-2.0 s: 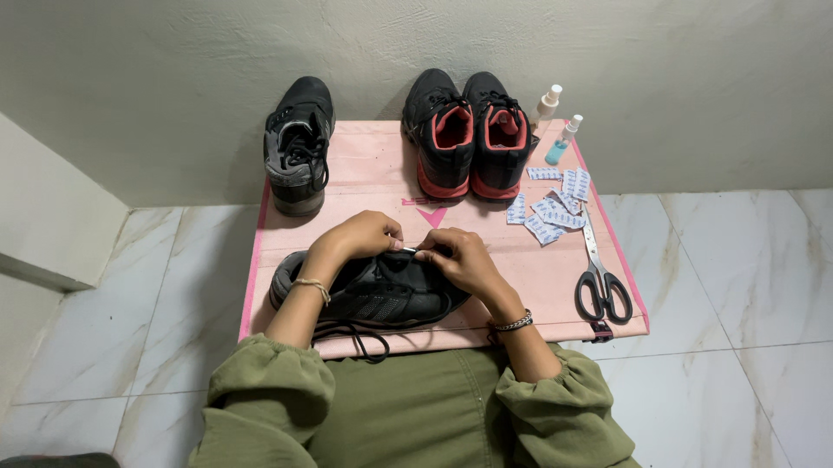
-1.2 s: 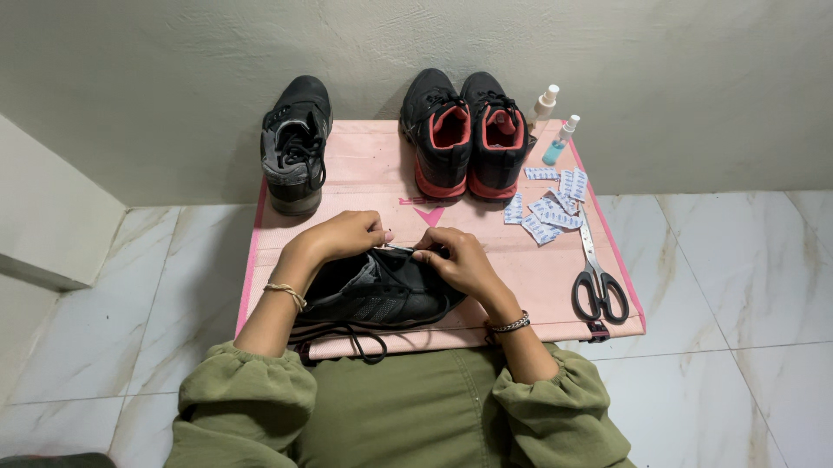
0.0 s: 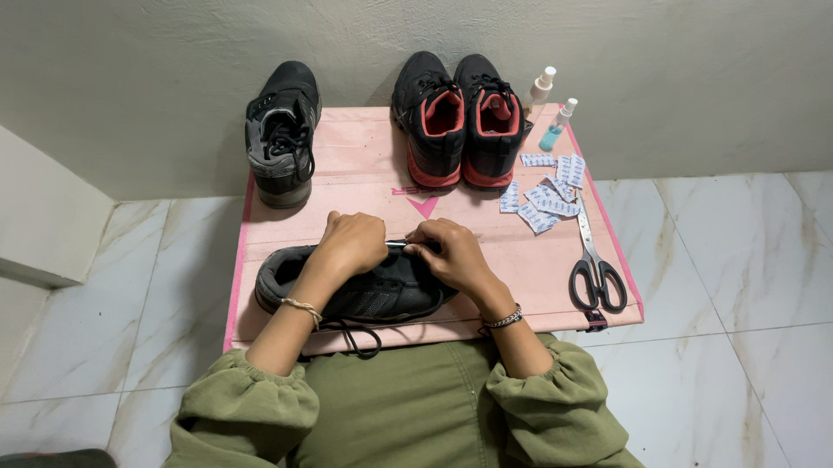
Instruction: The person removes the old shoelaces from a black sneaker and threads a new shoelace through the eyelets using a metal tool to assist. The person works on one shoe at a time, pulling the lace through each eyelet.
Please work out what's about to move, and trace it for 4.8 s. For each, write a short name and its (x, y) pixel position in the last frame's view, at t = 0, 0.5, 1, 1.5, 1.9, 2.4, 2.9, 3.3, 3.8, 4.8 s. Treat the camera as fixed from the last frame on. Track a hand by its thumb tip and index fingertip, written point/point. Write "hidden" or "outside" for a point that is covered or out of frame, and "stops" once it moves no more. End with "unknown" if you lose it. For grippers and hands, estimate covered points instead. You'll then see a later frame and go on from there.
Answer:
black sneaker with grey lining: (361, 286) (359, 287) (364, 291) (365, 292) (362, 291) (363, 291) (357, 290) (356, 288) (355, 294) (336, 294)
metal nail: (393, 242) (394, 242) (395, 242) (397, 241) (394, 242) (395, 242) (397, 241) (395, 241) (386, 224) (554, 259)
black shoelace: (354, 335) (354, 335) (354, 335) (354, 335) (354, 335) (354, 335) (354, 335) (354, 335) (354, 335) (327, 346)
left hand: (385, 232)/(372, 249) (384, 235)/(369, 245) (376, 239)/(373, 247) (373, 241)/(375, 239) (376, 240)/(375, 243) (378, 239)/(374, 246) (385, 242)/(383, 239) (381, 232)/(380, 237) (375, 219)/(365, 228) (447, 220)/(481, 169)
right hand: (408, 249)/(413, 245) (409, 249)/(413, 248) (409, 247)/(412, 246) (409, 248)/(413, 247) (408, 248)/(412, 246) (409, 247)/(412, 246) (408, 250)/(411, 244) (409, 250)/(411, 246) (401, 255)/(399, 236) (437, 255)/(448, 190)

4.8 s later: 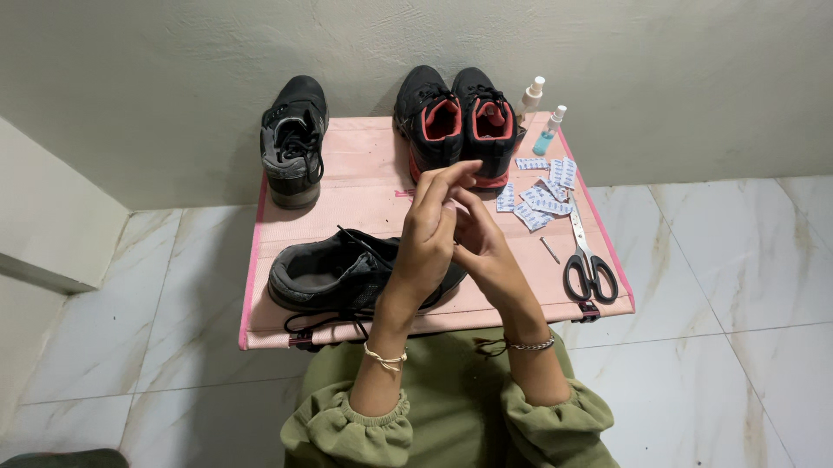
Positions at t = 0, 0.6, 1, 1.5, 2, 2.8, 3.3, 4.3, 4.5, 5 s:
black shoelace: (341, 321) (424, 239) (421, 256) (460, 227) (419, 234) (496, 238) (471, 247) (504, 227) stops
left hand: (448, 207)/(478, 160) (416, 204)/(423, 176) (406, 205)/(434, 189) (411, 261)/(416, 248) (401, 211)/(413, 194) (415, 305)/(410, 308) (460, 231)/(462, 219) (412, 246)/(412, 241) (414, 239)/(413, 239) (415, 232)/(412, 237)
right hand: (440, 242)/(449, 183) (431, 231)/(431, 210) (420, 228)/(411, 216) (533, 199)/(526, 196) (415, 288)/(410, 280) (523, 201)/(516, 203) (487, 229)/(478, 231) (436, 248)/(433, 242) stops

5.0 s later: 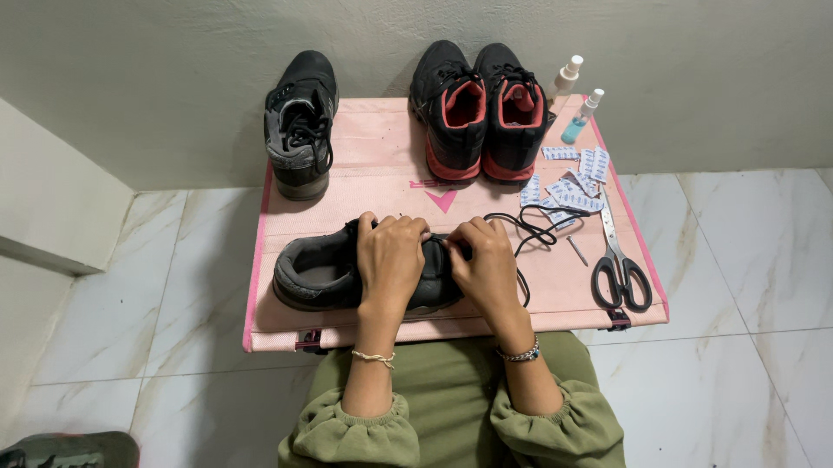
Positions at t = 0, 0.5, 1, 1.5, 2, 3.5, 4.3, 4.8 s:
left hand: (430, 231)/(426, 236) (427, 233)/(426, 238) (424, 242)/(424, 242) (419, 245)/(416, 245) (417, 244)/(417, 242) (414, 245)/(409, 245) (427, 247)/(424, 244) (420, 235)/(420, 230)
right hand: (447, 245)/(451, 244) (440, 242)/(445, 242) (438, 252)/(442, 247) (441, 247)/(444, 247) (439, 251)/(441, 245) (426, 263)/(425, 235) (434, 253)/(435, 248) (436, 253)/(438, 249)

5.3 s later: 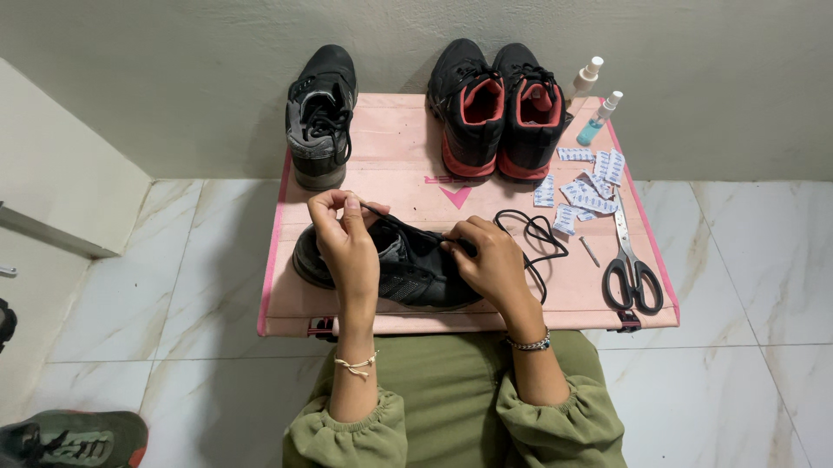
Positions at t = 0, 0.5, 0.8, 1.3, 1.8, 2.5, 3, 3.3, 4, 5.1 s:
left hand: (348, 201)/(348, 199) (398, 205)/(395, 196) (385, 197)/(393, 198) (439, 249)/(415, 212) (426, 235)/(434, 224) (414, 235)/(428, 218) (425, 240)/(427, 221) (423, 234)/(422, 220) (417, 236)/(415, 219) (386, 225)/(395, 221)
right hand: (447, 248)/(451, 243) (411, 245)/(407, 228) (402, 244)/(415, 237) (425, 236)/(421, 238) (452, 231)/(446, 223) (432, 234)/(428, 238) (422, 251)/(424, 253) (419, 254)/(418, 253) (415, 257)/(417, 258) (425, 296)/(430, 230)

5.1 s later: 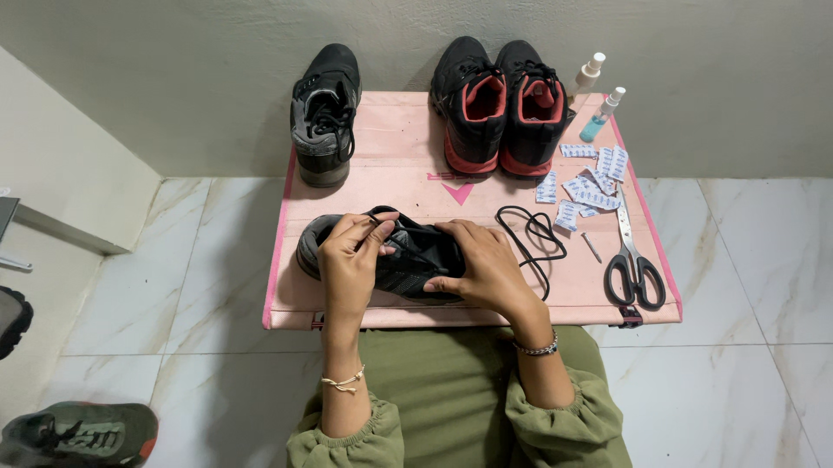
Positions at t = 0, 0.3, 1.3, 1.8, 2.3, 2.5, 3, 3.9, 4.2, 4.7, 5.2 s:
left hand: (389, 219)/(398, 215) (389, 218)/(400, 215) (368, 209)/(380, 208) (389, 216)/(401, 211) (372, 212)/(385, 210) (370, 210)/(385, 212) (351, 204)/(372, 212) (388, 217)/(395, 231) (413, 278)/(411, 240) (414, 265)/(418, 251) (417, 239)/(423, 246)
right hand: (428, 290)/(433, 225) (430, 290)/(433, 226) (428, 276)/(438, 270) (402, 238)/(392, 221) (412, 284)/(416, 217) (415, 287)/(428, 222) (415, 285)/(430, 226) stops

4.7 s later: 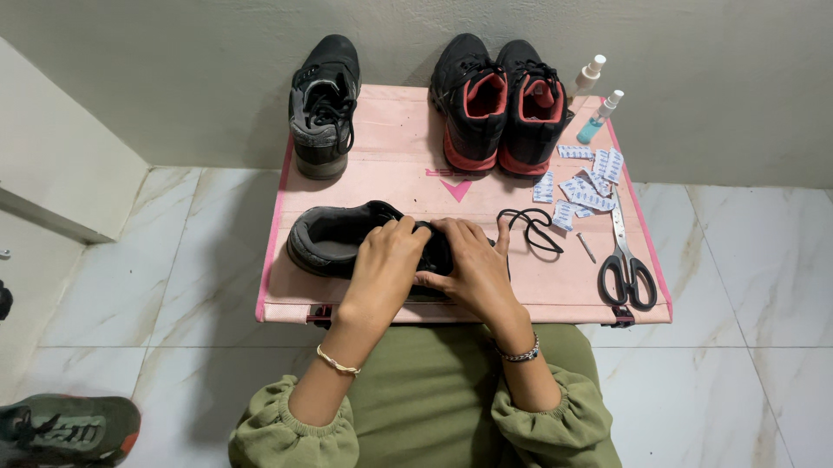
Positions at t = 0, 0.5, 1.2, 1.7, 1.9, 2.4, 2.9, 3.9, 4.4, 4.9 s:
black shoelace: (530, 231) (527, 228) (522, 226) (526, 239) (530, 241) (530, 242) (530, 242) (421, 227) (450, 247) (449, 247)
left hand: (414, 261)/(419, 247) (419, 235)/(425, 242) (374, 199)/(388, 206) (350, 183)/(369, 190) (365, 183)/(386, 196) (419, 247)/(421, 248) (429, 244)/(419, 257) (415, 195)/(418, 212) (433, 242)/(435, 240) (419, 243)/(429, 241)
right hand: (420, 281)/(431, 223) (414, 283)/(435, 226) (411, 282)/(435, 225) (415, 282)/(437, 225) (415, 281)/(437, 226) (421, 283)/(437, 231) (417, 284)/(433, 227) (422, 283)/(441, 230) (430, 282)/(448, 235) (464, 284)/(476, 215)

